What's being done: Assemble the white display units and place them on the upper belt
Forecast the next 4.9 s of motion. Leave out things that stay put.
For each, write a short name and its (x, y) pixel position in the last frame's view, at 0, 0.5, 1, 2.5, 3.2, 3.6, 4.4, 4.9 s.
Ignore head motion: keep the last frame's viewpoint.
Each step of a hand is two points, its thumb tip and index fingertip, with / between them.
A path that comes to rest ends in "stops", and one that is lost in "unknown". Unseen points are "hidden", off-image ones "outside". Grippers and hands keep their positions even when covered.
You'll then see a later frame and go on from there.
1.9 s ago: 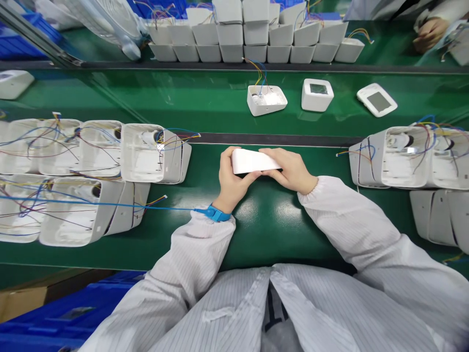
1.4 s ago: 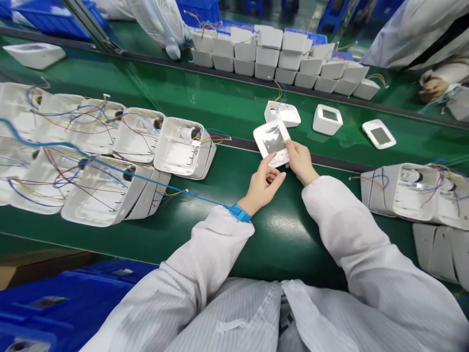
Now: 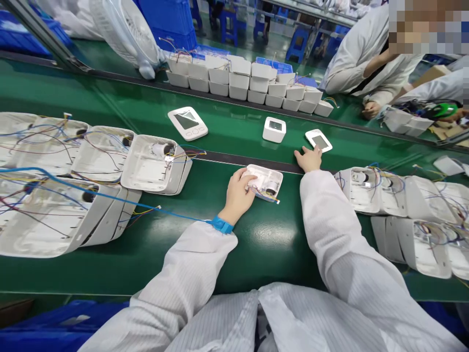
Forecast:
white base housing with wires: (264, 183) (271, 202) (266, 209) stops
white display panel with circuit board: (319, 141) (308, 136) (241, 177) (251, 179) (254, 183) (257, 183) (258, 189) (258, 189)
left hand: (249, 188)/(255, 178) (257, 193)/(267, 182) (252, 181)/(257, 175) (259, 194)/(262, 178) (260, 199)/(264, 191) (260, 200)/(264, 195) (262, 203)/(266, 193) (262, 201)/(266, 187)
right hand: (297, 151)/(302, 148) (303, 149)/(308, 140) (263, 187)/(254, 170) (260, 186)/(264, 186) (261, 185)/(265, 189) (263, 185)/(268, 189) (264, 190)/(260, 168) (264, 188)/(263, 167)

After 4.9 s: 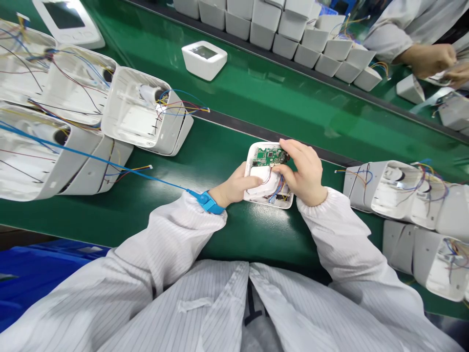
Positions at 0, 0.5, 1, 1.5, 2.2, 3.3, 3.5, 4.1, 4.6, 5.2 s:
white display panel with circuit board: (265, 167) (265, 167) (264, 166) (263, 167) (275, 157) (249, 152) (251, 153) (255, 153) (258, 155) (266, 159)
right hand: (273, 167)/(276, 142) (271, 169)/(273, 139) (270, 168)/(273, 138) (272, 164)/(272, 139) (266, 174)/(263, 180) (260, 172)/(265, 172) (265, 166)/(264, 166) (265, 165)/(261, 166) (267, 166)/(263, 169) (265, 166)/(267, 172)

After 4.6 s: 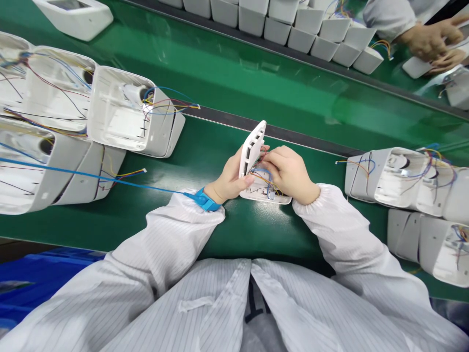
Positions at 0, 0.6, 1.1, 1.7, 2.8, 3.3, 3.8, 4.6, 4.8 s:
white base housing with wires: (266, 189) (266, 189) (266, 189) (268, 188) (274, 194) (272, 191) (268, 166) (265, 159) (268, 160)
white display panel with circuit board: (253, 151) (266, 155) (257, 154) (256, 156) (270, 178) (269, 184) (265, 165) (264, 173) (266, 175)
left hand: (255, 181)/(266, 148) (263, 191)/(270, 142) (261, 183)/(268, 142) (265, 187)/(269, 139) (266, 197)/(284, 161) (266, 207)/(283, 168) (273, 180)/(268, 145) (265, 163)/(267, 153) (267, 166)/(269, 156)
right hand: (264, 161)/(260, 165) (262, 162)/(264, 168) (273, 164)/(268, 163) (268, 186)/(267, 175) (275, 171)/(269, 172) (263, 155)/(260, 155) (273, 143)/(279, 129) (281, 144)/(275, 141) (279, 146)/(277, 148)

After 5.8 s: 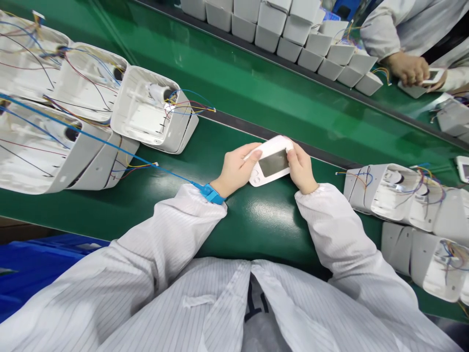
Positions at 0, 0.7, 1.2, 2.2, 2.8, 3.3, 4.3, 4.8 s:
white base housing with wires: (271, 156) (266, 155) (266, 154) (225, 59) stops
white display panel with circuit board: (272, 163) (266, 168) (266, 166) (223, 54) stops
left hand: (261, 149)/(264, 145) (274, 176)/(261, 132) (275, 170)/(257, 142) (274, 175)/(278, 169) (274, 172)/(267, 173) (276, 177)/(257, 183) (275, 186)/(252, 189) (275, 185)/(252, 189)
right hand: (289, 150)/(280, 141) (270, 172)/(271, 147) (269, 169)/(268, 150) (265, 171)/(264, 149) (263, 170)/(260, 160) (263, 177)/(260, 165) (262, 185)/(257, 166) (261, 184)/(257, 166)

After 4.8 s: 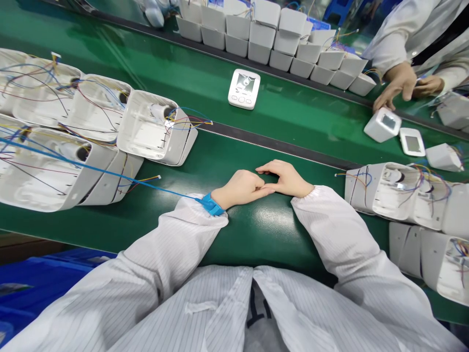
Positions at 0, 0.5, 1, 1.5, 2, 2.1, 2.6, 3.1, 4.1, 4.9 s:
left hand: (274, 191)/(252, 196) (275, 191)/(256, 193) (274, 190)/(260, 192) (272, 188)/(262, 189) (271, 182)/(266, 185) (272, 182)/(261, 188) (273, 182)/(252, 191) (267, 175)/(262, 188) (267, 174)/(260, 190) (272, 161)/(274, 174)
right hand: (259, 190)/(255, 173) (259, 187)/(256, 173) (260, 183)/(255, 176) (269, 179)/(256, 175) (261, 180)/(258, 175) (260, 181)/(258, 174) (260, 181)/(257, 174) (261, 178)/(257, 173) (260, 179)/(257, 173) (271, 159)/(268, 163)

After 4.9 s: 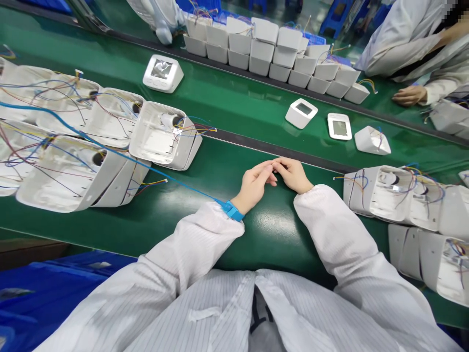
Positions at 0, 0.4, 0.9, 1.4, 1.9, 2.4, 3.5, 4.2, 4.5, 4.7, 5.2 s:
white display panel with circuit board: (339, 126) (339, 126) (339, 126) (314, 110) (300, 130) (236, 153) (238, 152) (254, 161) (256, 163) (258, 166) (263, 168)
white base housing with wires: (372, 141) (372, 141) (372, 141) (372, 141) (372, 141) (372, 141) (283, 180) (280, 183) stops
left hand: (272, 165)/(275, 178) (276, 170)/(275, 185) (279, 179)/(277, 195) (277, 177)/(276, 191) (275, 173)/(274, 186) (260, 162)/(257, 152) (246, 162)/(252, 148) (268, 176)/(273, 162) (269, 178)/(275, 164) (268, 182)/(277, 169) (270, 186)/(274, 174)
right hand: (271, 163)/(268, 167) (291, 144)/(289, 144) (302, 129)/(311, 125) (312, 132)/(320, 119) (327, 138)/(330, 128) (264, 161)/(258, 154) (309, 161)/(301, 175) (283, 163)/(282, 165) (280, 164)/(279, 163) (280, 165)/(278, 166) (274, 172)/(274, 178)

